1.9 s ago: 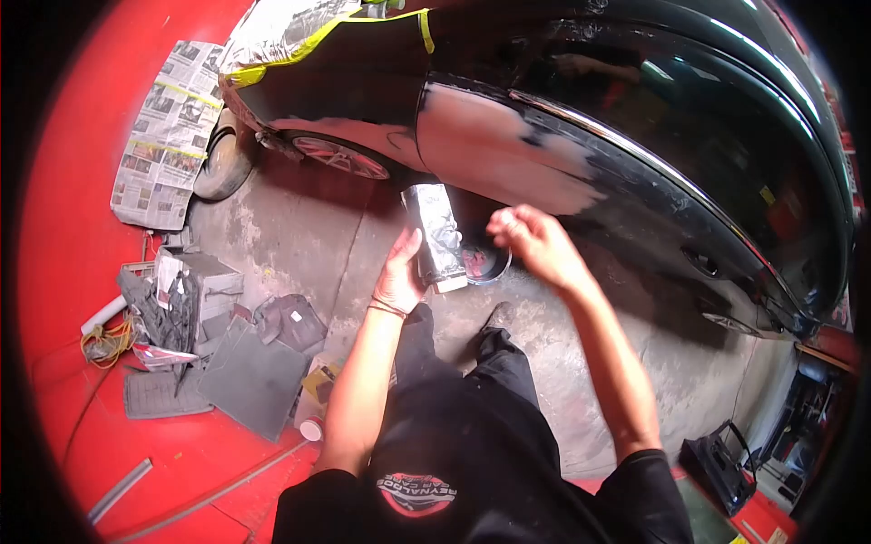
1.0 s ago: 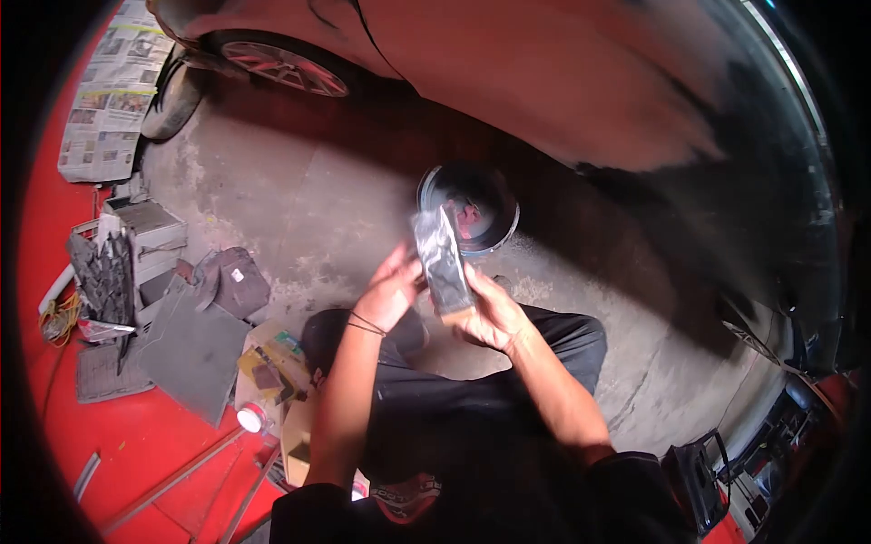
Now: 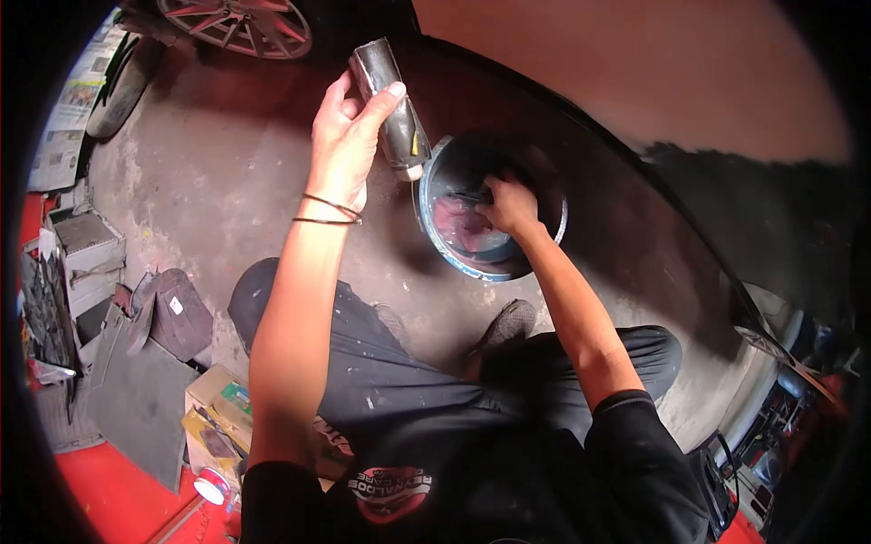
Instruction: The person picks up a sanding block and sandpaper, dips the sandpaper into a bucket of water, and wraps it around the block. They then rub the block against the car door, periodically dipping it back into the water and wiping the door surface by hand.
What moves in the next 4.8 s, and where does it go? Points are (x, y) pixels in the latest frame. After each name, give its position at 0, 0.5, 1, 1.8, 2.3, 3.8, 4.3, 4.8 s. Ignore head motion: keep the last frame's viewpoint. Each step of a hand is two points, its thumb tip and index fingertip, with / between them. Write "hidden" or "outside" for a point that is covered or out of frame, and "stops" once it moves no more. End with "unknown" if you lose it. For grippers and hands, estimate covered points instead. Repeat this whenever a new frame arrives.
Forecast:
wooden sanding block wrapped in sandpaper: (391, 109) (444, 93) (426, 100) (418, 96) (408, 98) (419, 99) (413, 99) (451, 117)
black and yellow sandpaper sheet: hidden (489, 212) (489, 203) (490, 200) hidden (516, 199) (519, 206) (499, 204)
left hand: (401, 86)/(366, 67) (459, 69)/(430, 49) (435, 73)/(422, 58) (427, 69)/(416, 53) (418, 72)/(409, 56) (429, 78)/(417, 60) (422, 73)/(415, 61) (431, 72)/(469, 80)
right hand: (482, 211)/(487, 189) (488, 226)/(504, 201) (503, 200)/(502, 195) (501, 205)/(506, 198) (485, 236)/(486, 212) (523, 192)/(517, 186) (522, 202)/(517, 193) (518, 203)/(530, 212)

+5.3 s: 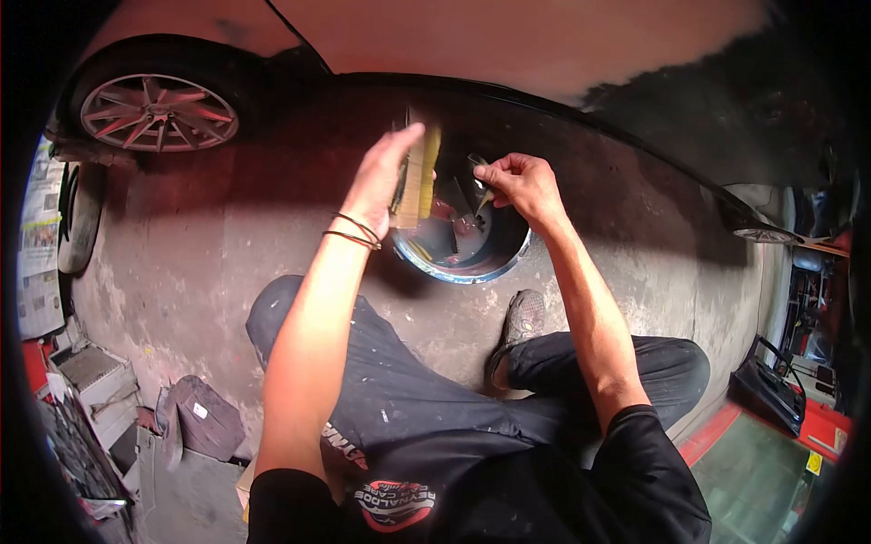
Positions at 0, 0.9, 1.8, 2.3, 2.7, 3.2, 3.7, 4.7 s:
wooden sanding block wrapped in sandpaper: (414, 174) (439, 186) (393, 161) (421, 174) (366, 139) (309, 164) (336, 142) (354, 142)
black and yellow sandpaper sheet: (480, 188) (481, 158) (441, 134) (521, 184) (469, 226) hidden hidden hidden
left hand: (416, 126)/(432, 142) (458, 166)/(450, 142) (401, 141)/(431, 127) (430, 149)/(439, 151) (368, 111)/(368, 112) (310, 132)/(307, 125) (346, 115)/(336, 102) (361, 116)/(364, 115)
right hand: (478, 171)/(490, 179) (496, 158)/(493, 155) (451, 220)/(442, 213) (543, 166)/(523, 135) (472, 219)/(485, 204) (421, 226)/(433, 184) (433, 245)/(443, 240) (452, 201)/(447, 184)

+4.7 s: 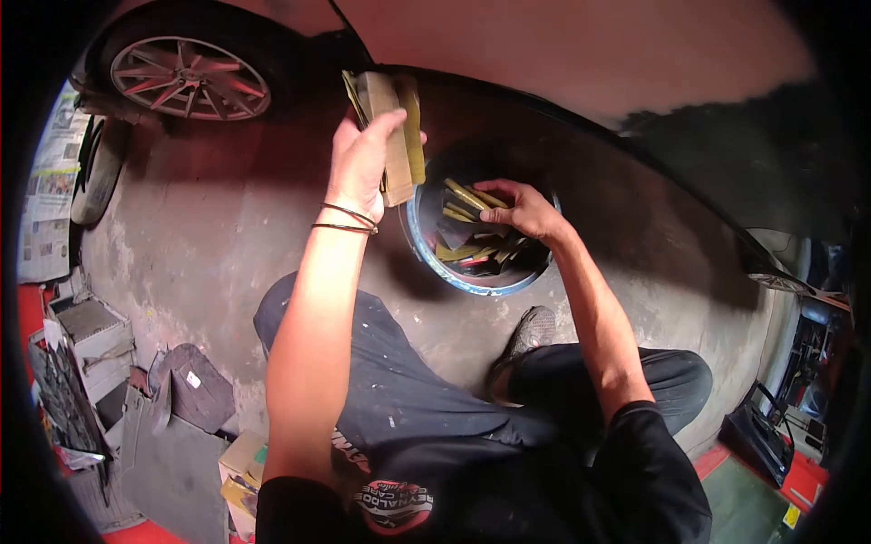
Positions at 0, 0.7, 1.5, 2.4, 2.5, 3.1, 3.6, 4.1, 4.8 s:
wooden sanding block wrapped in sandpaper: (389, 136) (467, 159) (441, 159) (493, 190) (490, 189) (458, 173) (442, 169) (431, 144) (517, 146)
folded black and yellow sandpaper sheet: (472, 203) (489, 187) (488, 183) (538, 180) (530, 181) (506, 170) (490, 162) (468, 137) (447, 143)
left hand: (401, 111)/(403, 110) (495, 181)/(485, 137) (470, 157)/(456, 133) (517, 175)/(525, 161) (507, 172)/(514, 158) (465, 158)/(485, 151) (450, 156)/(475, 151) (448, 126)/(458, 120) (439, 134)/(458, 101)
right hand: (479, 209)/(476, 191) (481, 202)/(491, 172) (479, 174)/(505, 146) (548, 156)/(555, 146) (530, 153)/(539, 144) (501, 138)/(512, 124) (496, 130)/(475, 127) (456, 137)/(476, 117) (542, 144)/(506, 128)

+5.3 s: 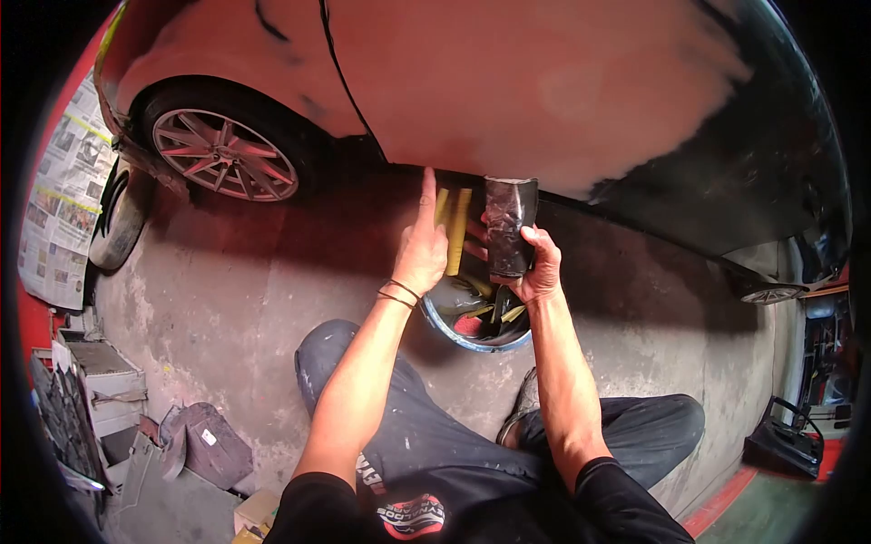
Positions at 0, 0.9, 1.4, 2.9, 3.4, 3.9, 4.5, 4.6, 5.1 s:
wooden sanding block wrapped in sandpaper: (510, 227) (481, 231) (472, 225) (491, 229) (489, 220) (467, 226) (467, 244) (465, 241) (483, 237)
folded black and yellow sandpaper sheet: (452, 228) (443, 246) (444, 218) (460, 225) (463, 218) (453, 226) (462, 237) (462, 235) (480, 229)
left hand: (437, 233)/(421, 176) (444, 227)/(451, 218) (446, 211)/(465, 199) unknown
right hand: (522, 230)/(497, 200) (485, 240)/(485, 216) (469, 234)/(483, 215) (479, 262)/(502, 227) (480, 249)/(499, 217) (464, 238)/(470, 212) (468, 248)/(468, 237) (475, 244)/(472, 229) (504, 225)/(468, 231)

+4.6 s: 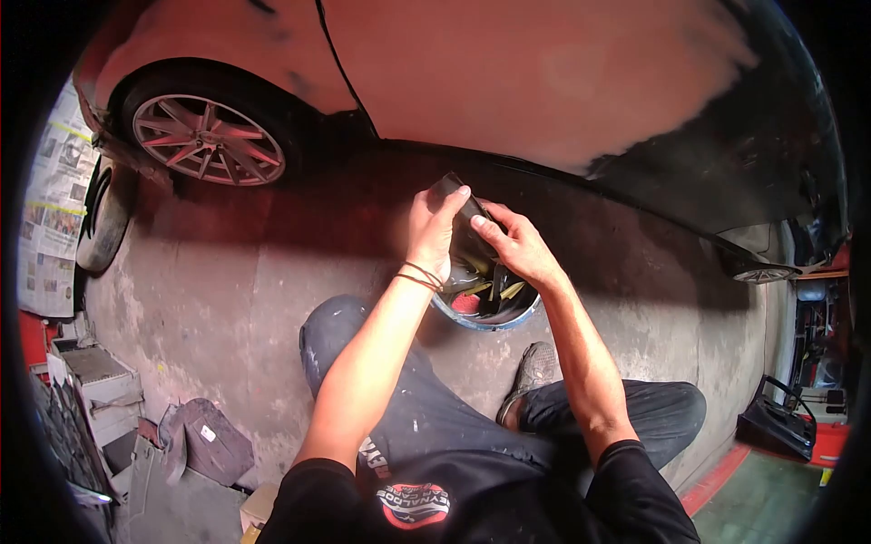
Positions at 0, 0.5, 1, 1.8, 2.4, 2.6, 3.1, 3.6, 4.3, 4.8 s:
wooden sanding block wrapped in sandpaper: (465, 218) (484, 213) (423, 186) (349, 211) (420, 193) (434, 196) (416, 198) (610, 236) (590, 306) (660, 128)
folded black and yellow sandpaper sheet: (461, 211) (481, 205) (419, 179) (347, 205) (419, 189) (433, 192) (413, 193) (609, 231) (588, 304) (658, 122)
blue-rimmed water bucket: (487, 269) (487, 269) (487, 269) (487, 269) (487, 269) (487, 269) (487, 269) (523, 266) (581, 286) (581, 286)
left hand: (465, 190)/(457, 189) (434, 175)/(446, 176) (394, 163)/(414, 145) (333, 183)/(338, 183) (407, 161)/(412, 166) (426, 163)/(425, 163) (399, 162)/(397, 166) (612, 211)/(594, 202) (584, 291)/(559, 281) (669, 110)/(641, 86)
right hand: (476, 220)/(471, 205) (506, 200)/(467, 206) (479, 216)/(463, 238) (479, 141)/(484, 161) unknown

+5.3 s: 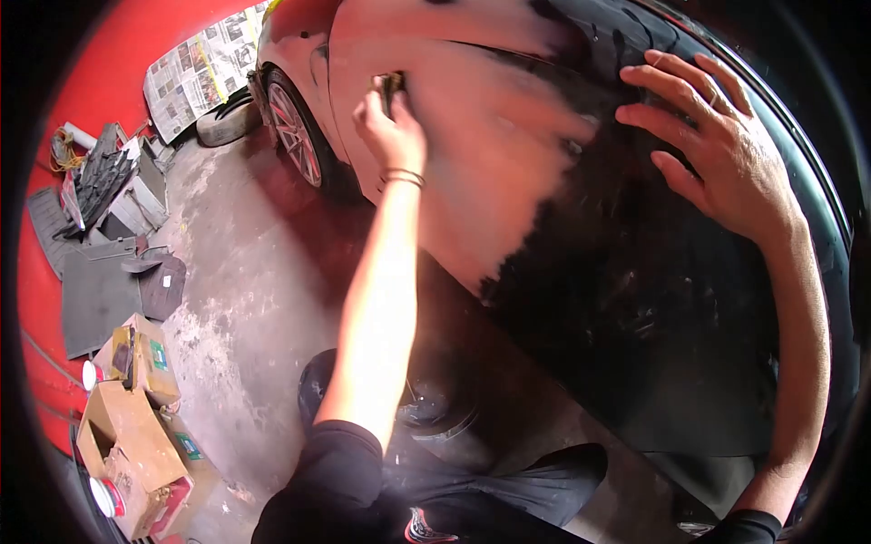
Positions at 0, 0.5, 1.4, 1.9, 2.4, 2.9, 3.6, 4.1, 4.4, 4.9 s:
wooden sanding block wrapped in sandpaper: (391, 98) (357, 85) (375, 97) (336, 86) (355, 105) (456, 120) (423, 260) (384, 361) (439, 379) (463, 380)
folded black and yellow sandpaper sheet: (393, 95) (358, 83) (377, 93) (337, 83) (357, 101) (459, 118) (421, 255) (382, 356) (436, 377) (461, 376)
left hand: (399, 98)/(383, 85) (368, 81)/(357, 81) (383, 110)/(371, 85) (340, 87)/(331, 79) (360, 114)/(344, 100) (460, 149)/(453, 109) (413, 240)/(397, 211) (363, 359)/(365, 310) (275, 436)/(286, 428) (311, 475)/(293, 456)
right hand: (678, 151)/(644, 114) (683, 148)/(649, 109) (694, 141)/(667, 96) (689, 138)/(671, 98) (686, 140)/(669, 96) (693, 140)/(664, 94) (554, 254)/(545, 224) (412, 354)/(368, 356) (453, 386)/(441, 373) (473, 384)/(460, 378)

